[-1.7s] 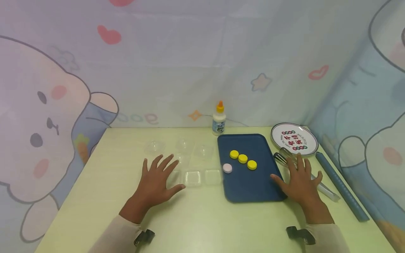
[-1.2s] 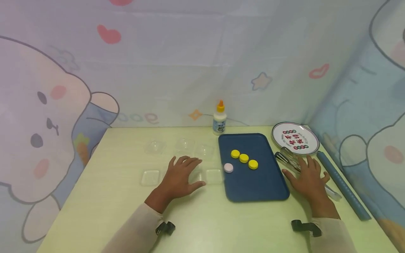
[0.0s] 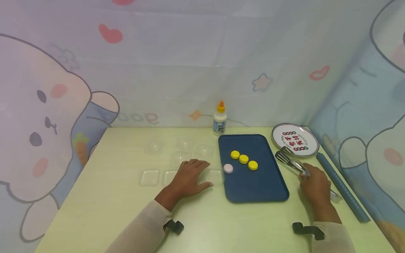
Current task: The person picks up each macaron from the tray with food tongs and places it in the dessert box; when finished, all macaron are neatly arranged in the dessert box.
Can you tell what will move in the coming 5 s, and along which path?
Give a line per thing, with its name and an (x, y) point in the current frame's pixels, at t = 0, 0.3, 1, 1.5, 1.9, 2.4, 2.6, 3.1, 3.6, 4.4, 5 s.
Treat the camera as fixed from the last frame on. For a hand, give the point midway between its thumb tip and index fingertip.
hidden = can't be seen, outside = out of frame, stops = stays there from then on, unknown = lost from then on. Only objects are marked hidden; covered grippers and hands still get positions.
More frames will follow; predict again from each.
metal food tongs: (307, 174) (303, 170) (289, 173) (284, 176) (284, 176) (284, 176) (283, 175) (276, 174) (259, 175) (246, 177) (243, 178)
yellow macaron: (253, 165) (253, 165) (253, 165) (253, 165) (253, 165) (255, 164) (254, 162) (247, 161) (228, 165) (216, 172) (214, 173)
right hand: (294, 166) (292, 164) (276, 166) (272, 170) (272, 171) (272, 170) (271, 170) (263, 168) (248, 170) (235, 173) (232, 174)

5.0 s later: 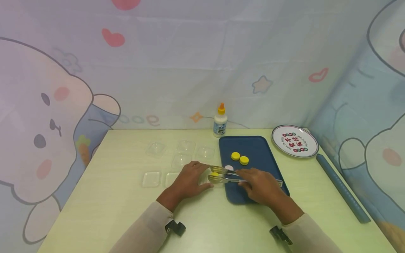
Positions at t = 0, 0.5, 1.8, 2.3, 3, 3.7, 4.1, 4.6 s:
metal food tongs: (244, 179) (245, 178) (273, 172) (272, 174) (273, 174) (273, 174) (271, 171) (258, 170)
yellow macaron: (244, 161) (244, 161) (244, 161) (247, 158) (247, 158) (247, 158) (243, 155) (229, 158)
left hand: (210, 172) (209, 172) (191, 173) stops
right hand: (233, 175) (236, 174) (263, 165) (262, 167) (262, 167) (262, 167) (260, 166) (247, 166)

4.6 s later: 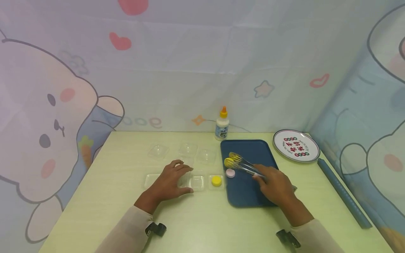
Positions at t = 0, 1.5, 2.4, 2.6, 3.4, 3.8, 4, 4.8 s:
metal food tongs: (259, 174) (224, 179) (222, 180) (224, 179) (245, 172) (255, 169) (260, 170) (261, 172)
yellow macaron: (230, 161) (196, 178) (196, 179) (194, 182) stops
left hand: (193, 177) (193, 177) (192, 176) (192, 176) (174, 174) stops
right hand: (249, 169) (217, 178) (215, 178) (217, 177) (236, 168) (246, 163) (250, 163) (250, 165)

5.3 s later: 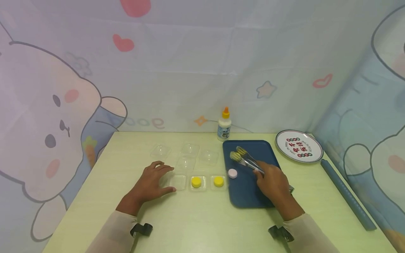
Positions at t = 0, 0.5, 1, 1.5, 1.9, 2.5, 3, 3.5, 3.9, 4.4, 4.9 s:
metal food tongs: (261, 171) (249, 170) (229, 172) (216, 174) (208, 178) (201, 180) (200, 180) (210, 176) (228, 175) (245, 176) (261, 179)
yellow macaron: (238, 154) (223, 156) (205, 161) (190, 167) (182, 172) (176, 178) stops
left hand: (175, 176) (175, 176) (175, 176) (175, 176) (175, 175) (175, 173) (175, 173) (173, 173) (165, 172) (159, 172) (158, 173)
right hand: (251, 164) (238, 164) (222, 167) (209, 172) (202, 175) (196, 179) (196, 179) (205, 173) (220, 171) (236, 172) (251, 173)

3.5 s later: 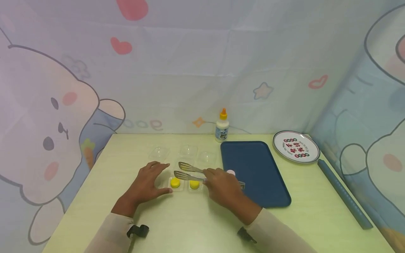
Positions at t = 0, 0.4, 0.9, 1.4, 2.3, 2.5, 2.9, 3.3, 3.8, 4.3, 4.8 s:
metal food tongs: (208, 177) (226, 176) (243, 177) (259, 179) (261, 183) (261, 183) (261, 183) (263, 181) (260, 177) (245, 175) (222, 173)
pink macaron: (230, 173) (230, 173) (230, 173) (230, 173) (230, 173) (231, 173) (232, 172) (233, 168) (233, 163) (217, 163) (195, 166)
left hand: (171, 174) (163, 174) (157, 174) stops
right hand: (203, 174) (218, 172) (234, 173) (249, 174) (251, 177) (251, 177) (251, 177) (253, 175) (250, 172) (235, 170) (214, 170)

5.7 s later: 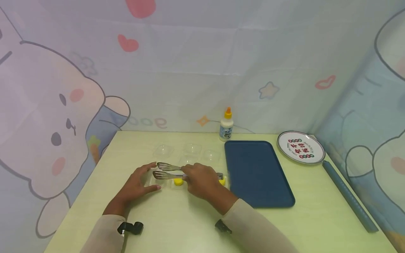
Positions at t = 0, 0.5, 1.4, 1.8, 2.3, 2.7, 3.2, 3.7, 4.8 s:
metal food tongs: (187, 174) (183, 175) (186, 175) (200, 171) (228, 168) (253, 169) (286, 173) (300, 176) (313, 183)
right hand: (183, 172) (179, 174) (182, 173) (195, 168) (221, 163) (243, 163) (274, 166) (287, 169) (299, 175)

